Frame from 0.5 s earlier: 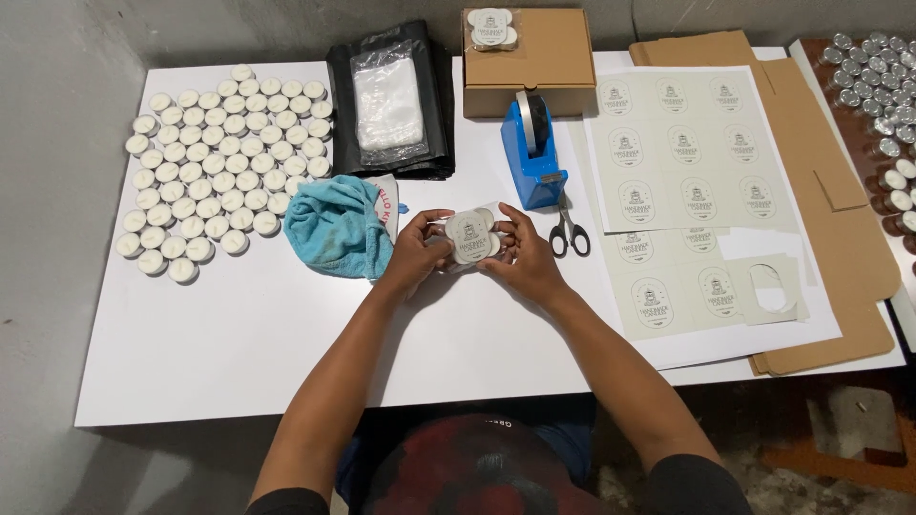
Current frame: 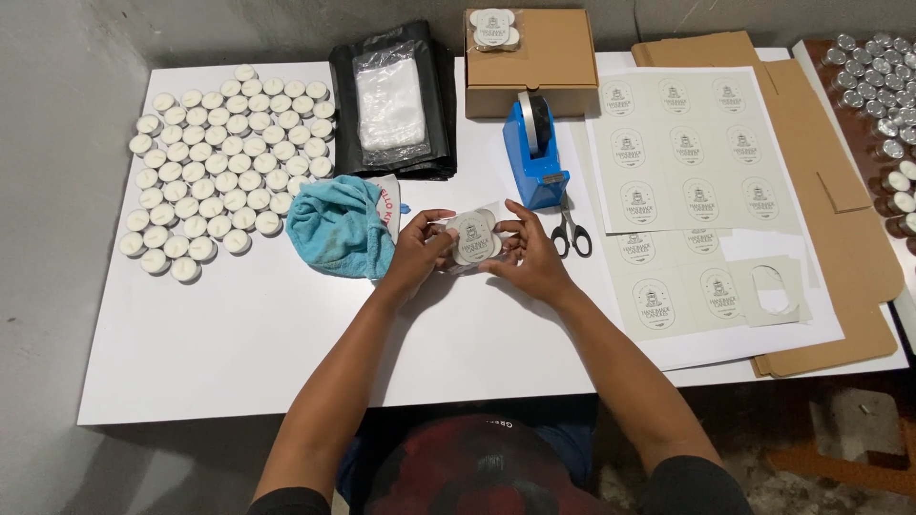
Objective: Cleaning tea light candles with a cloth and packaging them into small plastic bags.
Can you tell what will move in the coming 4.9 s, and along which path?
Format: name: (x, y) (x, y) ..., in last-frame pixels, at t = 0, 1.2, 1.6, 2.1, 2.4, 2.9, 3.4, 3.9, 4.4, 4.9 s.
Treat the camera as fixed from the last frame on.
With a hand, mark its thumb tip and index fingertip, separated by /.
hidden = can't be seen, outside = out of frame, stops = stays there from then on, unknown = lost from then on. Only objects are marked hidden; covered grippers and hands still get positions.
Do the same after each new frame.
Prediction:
labeled clear bag of tea light candles: (474, 236) (484, 231) (528, 125) (556, 41) (554, 33) (554, 29) (551, 31) (551, 29) (550, 26) (545, 24)
left hand: (454, 235)/(454, 217) (469, 220)/(463, 205) (451, 259)/(450, 242) (395, 347)/(392, 332) (400, 342)/(397, 329) (396, 341)/(398, 326) (395, 340)/(397, 327) (397, 340)/(399, 326) (398, 340)/(400, 327) (402, 343)/(404, 334)
right hand: (482, 267)/(510, 203) (500, 226)/(504, 224) (546, 127)/(550, 134) (575, 38)/(577, 39) (571, 27)/(578, 30) (569, 23)/(578, 25) (564, 27)/(575, 25) (565, 25)/(579, 22) (569, 16)/(573, 19) (563, 102)/(576, 88)

